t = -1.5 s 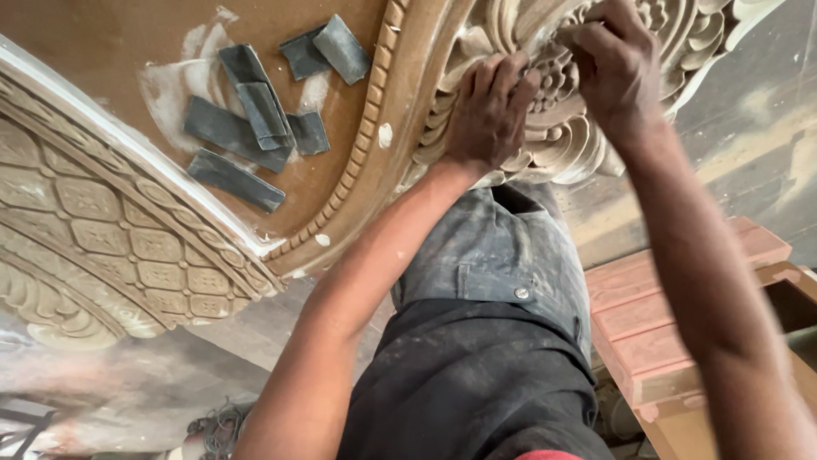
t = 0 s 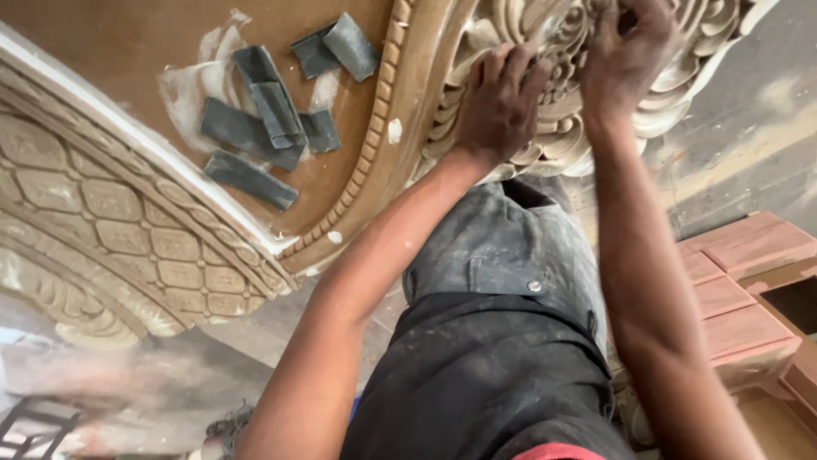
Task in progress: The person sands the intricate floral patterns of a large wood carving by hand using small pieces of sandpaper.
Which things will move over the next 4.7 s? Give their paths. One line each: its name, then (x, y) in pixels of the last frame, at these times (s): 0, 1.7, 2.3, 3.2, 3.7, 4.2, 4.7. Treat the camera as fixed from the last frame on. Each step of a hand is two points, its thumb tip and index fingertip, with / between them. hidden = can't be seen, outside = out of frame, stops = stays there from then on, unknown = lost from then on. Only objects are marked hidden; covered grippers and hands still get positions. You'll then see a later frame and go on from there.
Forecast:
small folded grey sandpaper piece: (625, 22) hidden (709, 35) (627, 81) (618, 64) (564, 91) (593, 48)
left hand: (533, 87)/(548, 64) (545, 83)/(552, 56) (541, 77)/(547, 54) (550, 59)/(560, 32) (547, 54)/(561, 15) (535, 49)/(550, 5) (511, 66)/(524, 35)

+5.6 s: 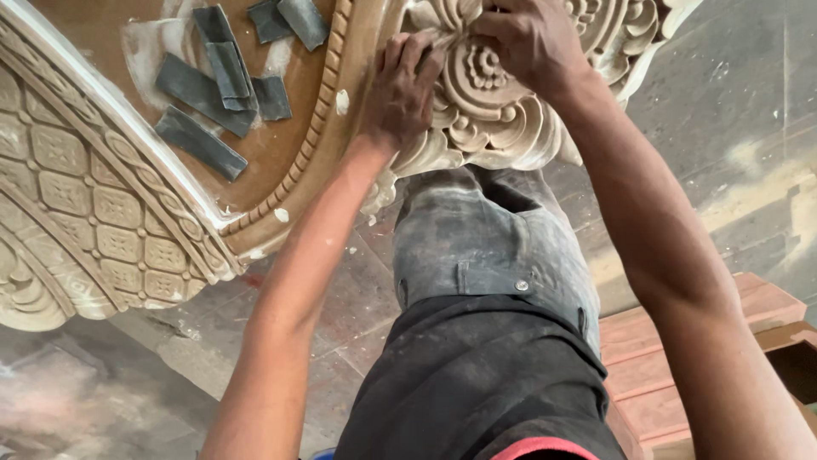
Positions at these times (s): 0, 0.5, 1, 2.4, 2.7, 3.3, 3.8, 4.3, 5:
small folded grey sandpaper piece: (604, 24) (662, 2) hidden (555, 50) (519, 84) (522, 103) (587, 61) outside outside
left hand: (428, 80)/(441, 53) (428, 87)/(441, 57) (443, 79)/(438, 58) (559, 50)/(561, 32) (520, 90)/(521, 79) (515, 114)/(513, 100) (584, 67)/(577, 53) outside outside
right hand: (478, 28)/(482, 31) outside (574, 2)/(568, 6) (553, 69)/(555, 55) (530, 98)/(530, 91) (523, 118)/(517, 104) (581, 79)/(572, 71) outside outside

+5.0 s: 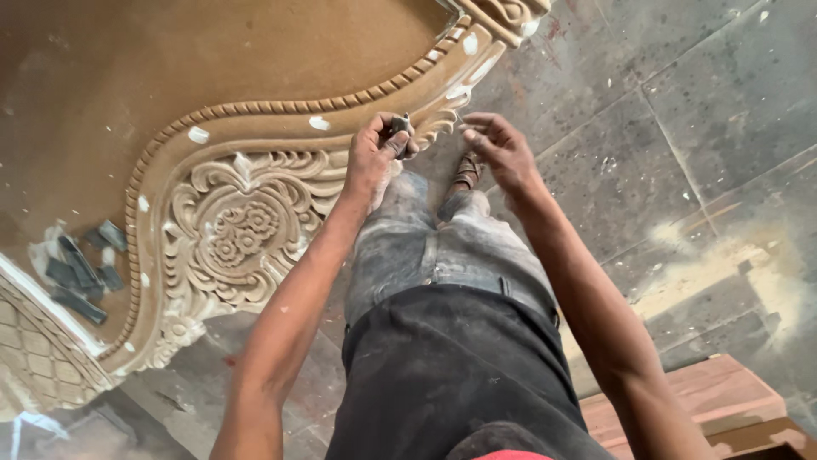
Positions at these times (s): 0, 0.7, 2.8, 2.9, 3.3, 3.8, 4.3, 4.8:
small folded grey sandpaper piece: (400, 126) (400, 130) (426, 119) (367, 35) (420, 86) (420, 138) stops
left hand: (407, 133)/(406, 129) (400, 134)/(403, 120) (421, 105)/(421, 103) (393, 36)/(385, 49) (409, 79)/(419, 79) (370, 130)/(370, 119) (382, 133)/(380, 120) (375, 133)/(376, 121)
right hand: (467, 135)/(463, 122) (456, 78)/(479, 27) unknown

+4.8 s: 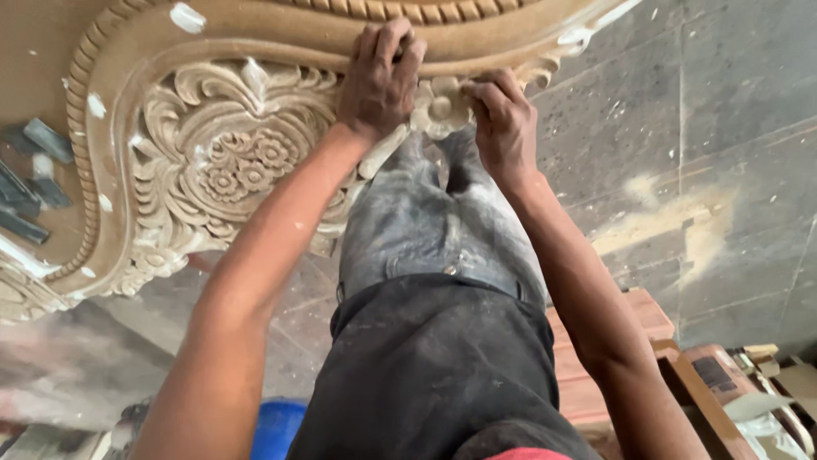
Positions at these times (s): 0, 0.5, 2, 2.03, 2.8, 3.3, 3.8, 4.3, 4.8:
small folded grey sandpaper piece: (468, 91) (479, 95) (498, 97) (499, 98) (488, 115) (518, 106) (499, 133) (533, 145) (531, 56)
left hand: (411, 64)/(418, 47) (412, 69)/(416, 51) (416, 82)/(415, 62) (416, 82)/(415, 63) (409, 76)/(408, 64) (499, 103)/(498, 82) (493, 134)/(486, 116) (515, 158)/(517, 142) (427, 18)/(434, 16)
right hand: (472, 97)/(469, 92) (475, 88)/(473, 90) (499, 91)/(504, 101) (498, 92)/(505, 101) (490, 112)/(500, 112) (549, 92)/(516, 91) (530, 148)/(508, 128) (540, 184)/(550, 137) (530, 65)/(527, 45)

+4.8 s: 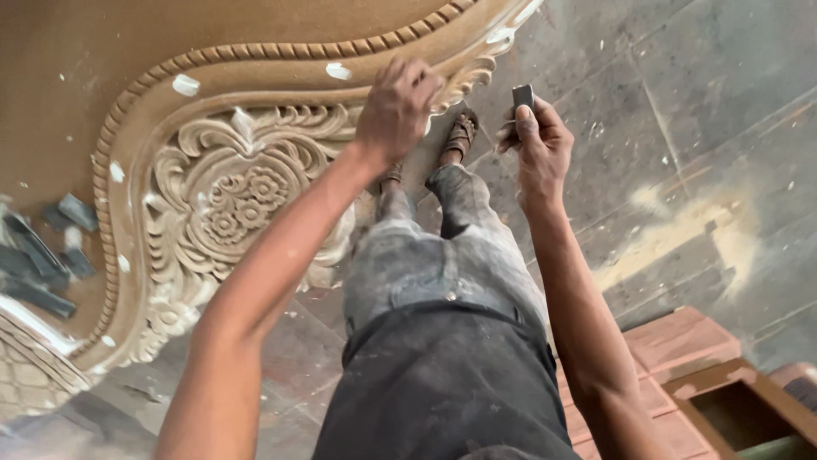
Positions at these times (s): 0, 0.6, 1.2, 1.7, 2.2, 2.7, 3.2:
small folded grey sandpaper piece: (523, 100) (492, 55) (485, 54) (492, 35) (482, 39) hidden hidden
left hand: (433, 87)/(438, 84) (450, 46)/(461, 14) (445, 34)/(449, 7) (438, 42)/(447, 10) (440, 49)/(450, 10) (445, 37)/(449, 7) (453, 31)/outside
right hand: (524, 107)/(518, 92) (489, 48)/(495, 38) (486, 44)/(502, 38) (492, 38)/(487, 49) (494, 24)/(491, 43) (518, 39)/(513, 51) (535, 14)/(522, 22)

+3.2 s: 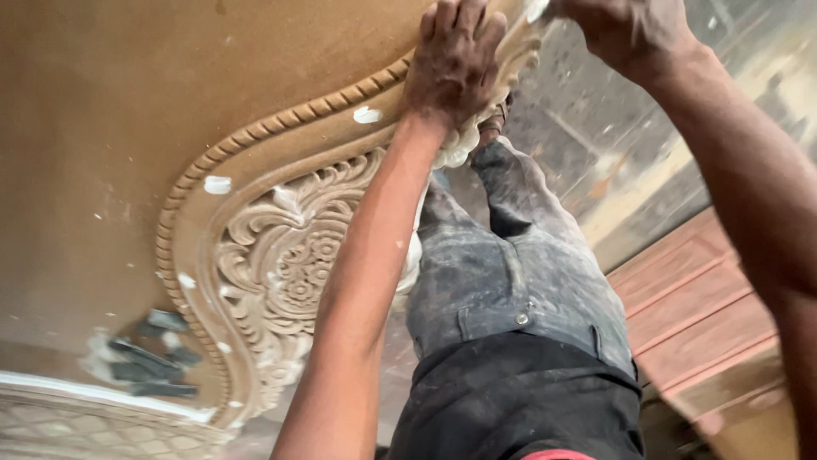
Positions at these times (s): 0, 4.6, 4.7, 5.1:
small folded grey sandpaper piece: hidden outside outside (548, 39)
left hand: (492, 56)/(496, 25) (475, 18)/(446, 35) (506, 5)/(468, 25) (540, 20)/(527, 27)
right hand: (575, 10)/(561, 21) outside outside outside

